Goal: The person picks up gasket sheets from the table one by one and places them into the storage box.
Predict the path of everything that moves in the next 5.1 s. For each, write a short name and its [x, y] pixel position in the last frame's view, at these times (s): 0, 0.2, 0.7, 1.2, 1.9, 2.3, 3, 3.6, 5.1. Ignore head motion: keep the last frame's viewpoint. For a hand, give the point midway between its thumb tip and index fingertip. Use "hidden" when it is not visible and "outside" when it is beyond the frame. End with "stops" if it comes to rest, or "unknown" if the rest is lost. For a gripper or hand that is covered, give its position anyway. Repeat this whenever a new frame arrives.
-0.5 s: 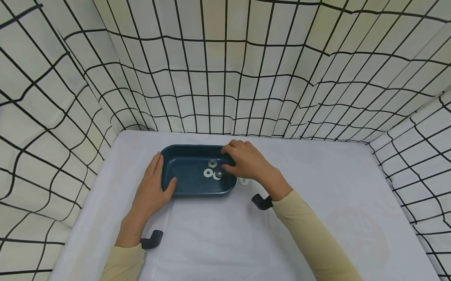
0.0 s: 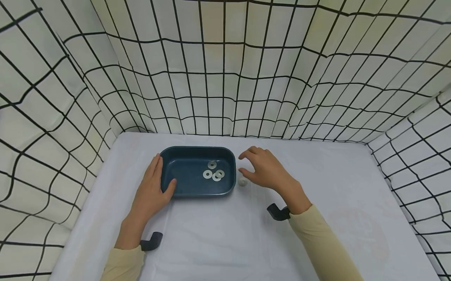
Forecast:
right hand: [232, 165] [239, 169] [252, 180] [261, 187] [267, 186] [267, 186] [267, 190] [272, 193] [260, 184]

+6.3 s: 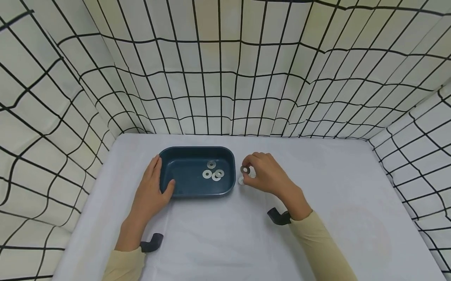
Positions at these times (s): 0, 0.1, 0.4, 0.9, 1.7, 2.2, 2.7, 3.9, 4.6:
silver metal washer: [245, 169] [243, 169] [231, 169] [225, 174] [218, 189] stops
right hand: [236, 171] [234, 170] [223, 170] [213, 174] [219, 171] [239, 172] [244, 176] [246, 180] [248, 181]

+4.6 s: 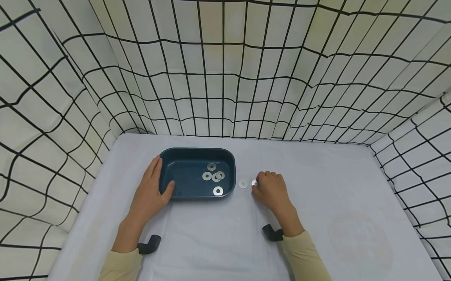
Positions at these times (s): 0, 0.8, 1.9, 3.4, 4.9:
silver metal washer: [254, 183] hidden [250, 185] [231, 173] [203, 184]
right hand: [249, 184] [248, 187] [242, 185] [222, 173] [194, 177]

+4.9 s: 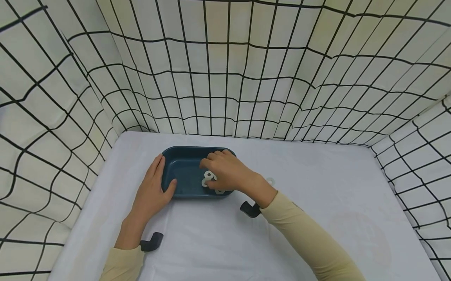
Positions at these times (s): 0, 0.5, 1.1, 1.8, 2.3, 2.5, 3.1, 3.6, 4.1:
right hand: [196, 176] [211, 169] [236, 169] [255, 177] [261, 181] [262, 182] [262, 184] stops

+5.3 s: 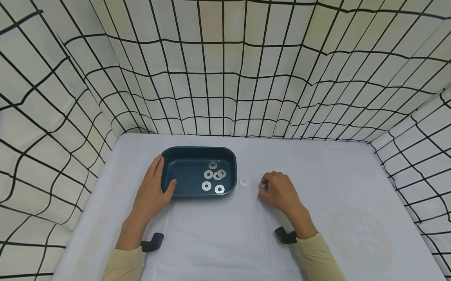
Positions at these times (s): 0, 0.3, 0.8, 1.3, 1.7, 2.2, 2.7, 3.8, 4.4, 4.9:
silver metal washer: [264, 186] [262, 186] [257, 181] [250, 177] [242, 172] [232, 167] [223, 165] [202, 165] [198, 179] [198, 179]
right hand: [254, 186] [253, 185] [248, 181] [241, 177] [233, 173] [222, 169] [212, 168] [192, 167] [185, 167] [205, 163]

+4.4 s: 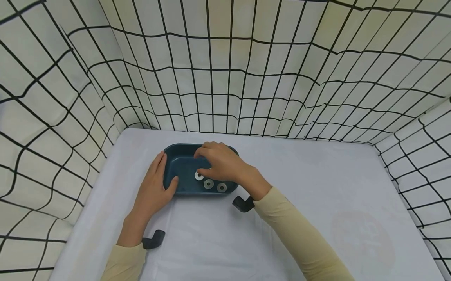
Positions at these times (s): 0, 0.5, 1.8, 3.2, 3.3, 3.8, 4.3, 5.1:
right hand: [188, 165] [209, 162] [237, 179] [240, 182] [241, 182] [244, 184] [241, 186] [244, 188]

